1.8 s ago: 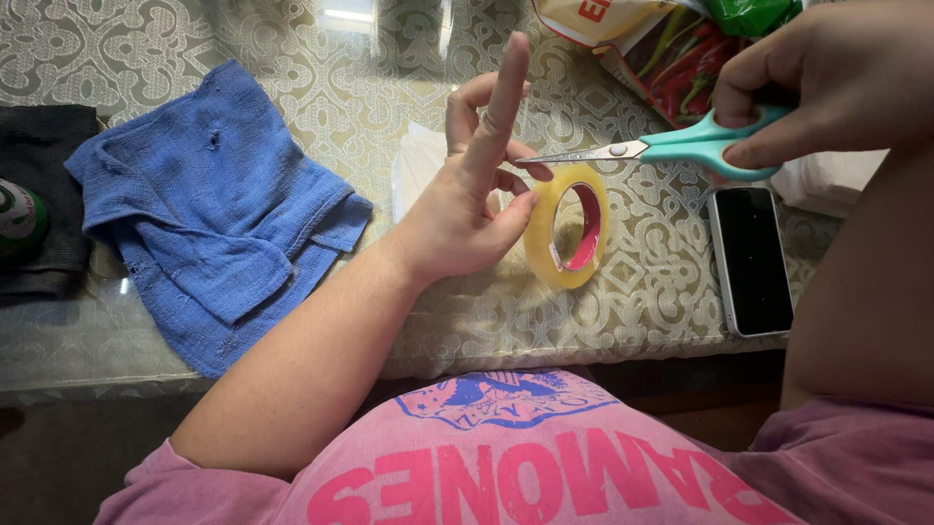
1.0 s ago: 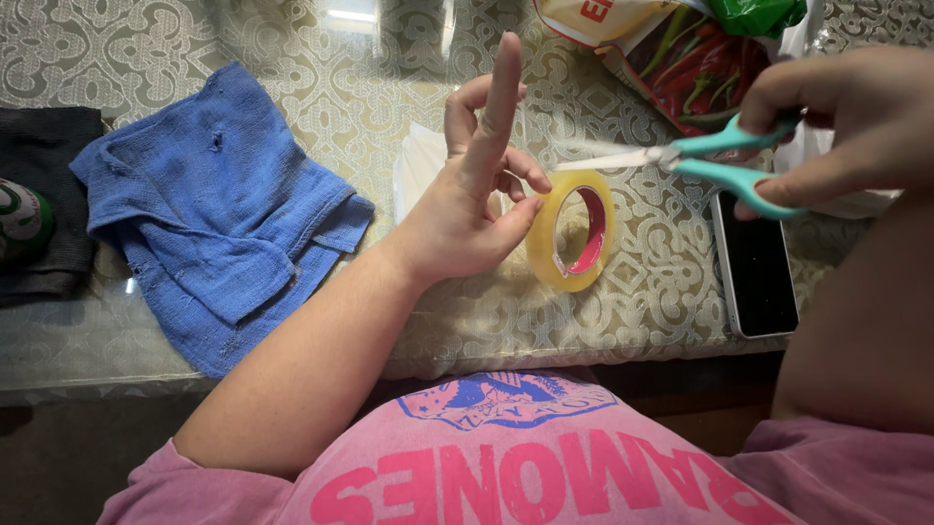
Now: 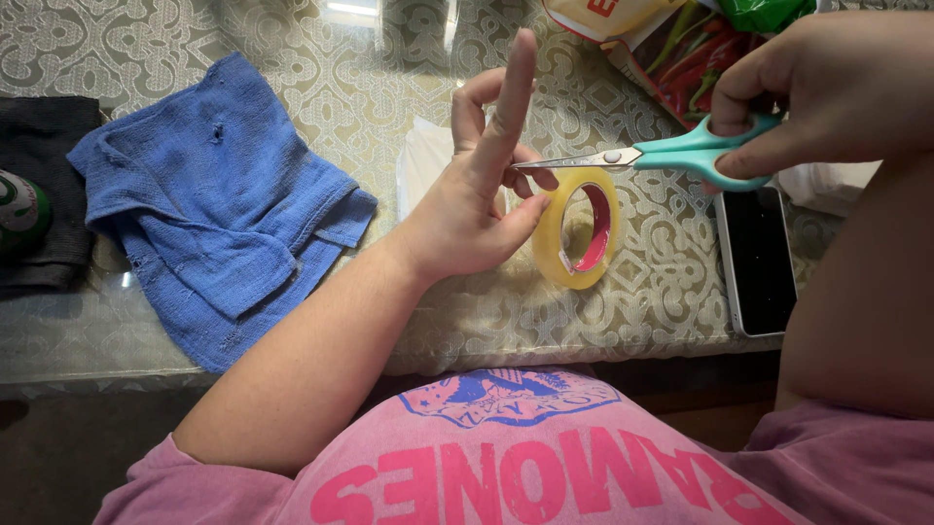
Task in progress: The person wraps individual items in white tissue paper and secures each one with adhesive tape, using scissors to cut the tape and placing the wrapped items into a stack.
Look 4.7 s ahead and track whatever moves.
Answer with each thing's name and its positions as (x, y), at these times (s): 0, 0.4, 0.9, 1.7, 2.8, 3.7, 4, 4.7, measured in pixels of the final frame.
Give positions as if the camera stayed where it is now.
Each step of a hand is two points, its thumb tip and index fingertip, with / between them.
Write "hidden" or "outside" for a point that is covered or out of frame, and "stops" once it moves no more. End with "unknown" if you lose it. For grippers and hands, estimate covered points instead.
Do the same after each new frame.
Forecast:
teal-handled scissors: (642, 155) (684, 144) (612, 167) (597, 164) stops
yellowish adhesive tape roll: (576, 227) (579, 230) (586, 229) (636, 239) (609, 235) stops
left hand: (527, 197)/(511, 51) (529, 196)/(514, 53) (533, 197)/(516, 56) (528, 197)/(491, 45) (439, 118)/(429, 43) (494, 325)/(460, 243) (499, 317)/(457, 232) (504, 307)/(462, 223)
right hand: (727, 180)/(735, 148) (735, 194)/(744, 161) (640, 222)/(670, 193) (649, 203)/(663, 172) (472, 231)/(533, 113) (452, 221)/(478, 123) (484, 185)/(474, 163) (443, 198)/(459, 197)

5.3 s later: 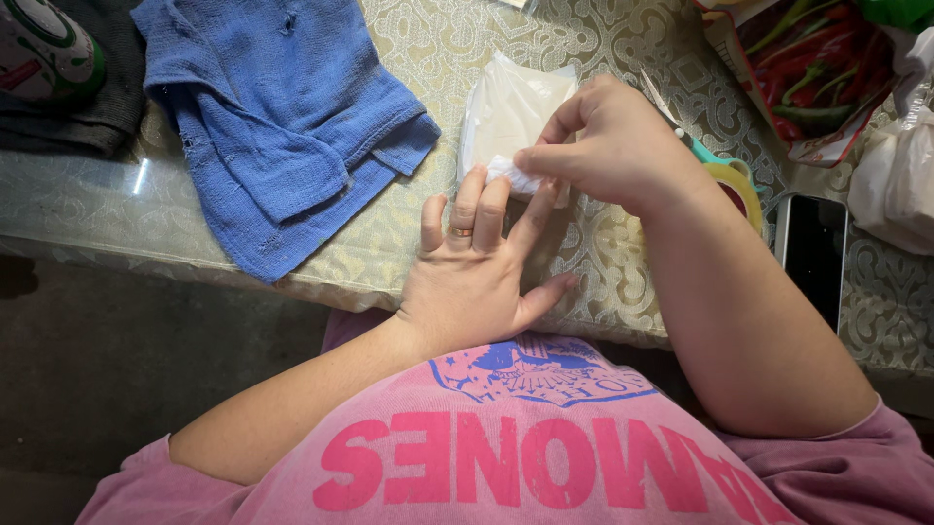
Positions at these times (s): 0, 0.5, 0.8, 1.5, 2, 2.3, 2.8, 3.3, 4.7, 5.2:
white tissue-wrapped packet: (515, 125) (515, 125) (515, 125) (515, 125) (515, 125) (515, 125) (515, 125) (521, 146) outside outside
left hand: (568, 281)/(547, 184) (564, 280)/(549, 186) (565, 279)/(547, 181) (562, 279)/(528, 182) (553, 282)/(517, 164) (529, 273)/(507, 156) (526, 271)/(510, 168) (488, 230)/(443, 131) outside outside
right hand: (526, 162)/(542, 167) (513, 158)/(548, 171) (519, 159)/(549, 171) (536, 184)/(584, 164) (550, 224)/(536, 172) (537, 216)/(535, 163) (536, 222)/(530, 185) (544, 218)/(585, 141) outside outside

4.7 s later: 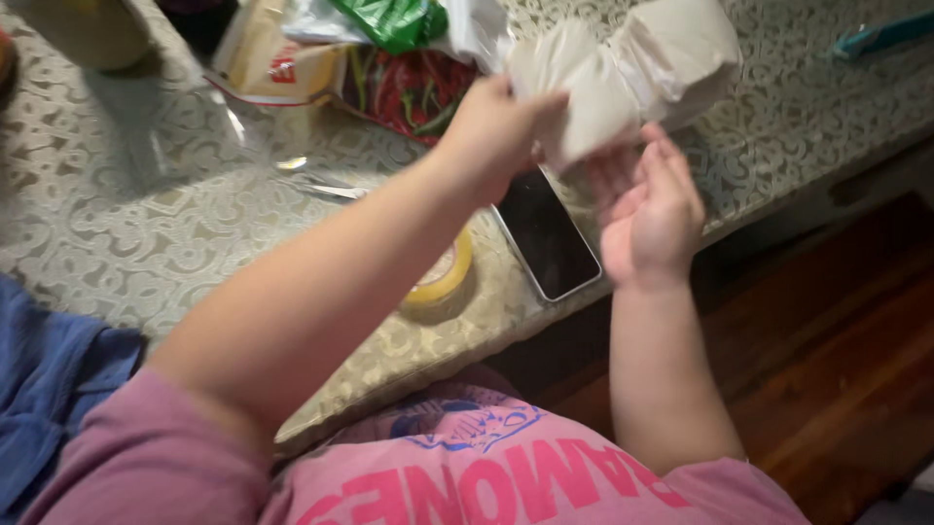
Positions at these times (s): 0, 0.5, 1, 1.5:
white tissue-wrapped packet: (578, 96) (605, 73) stops
left hand: (563, 93)/(562, 84) (601, 61)/(553, 48) (521, 98)/(516, 81) (104, 220)/(90, 192)
right hand: (658, 146)/(633, 117) (623, 147)/(640, 109) (625, 161)/(638, 118) (216, 233)/(182, 193)

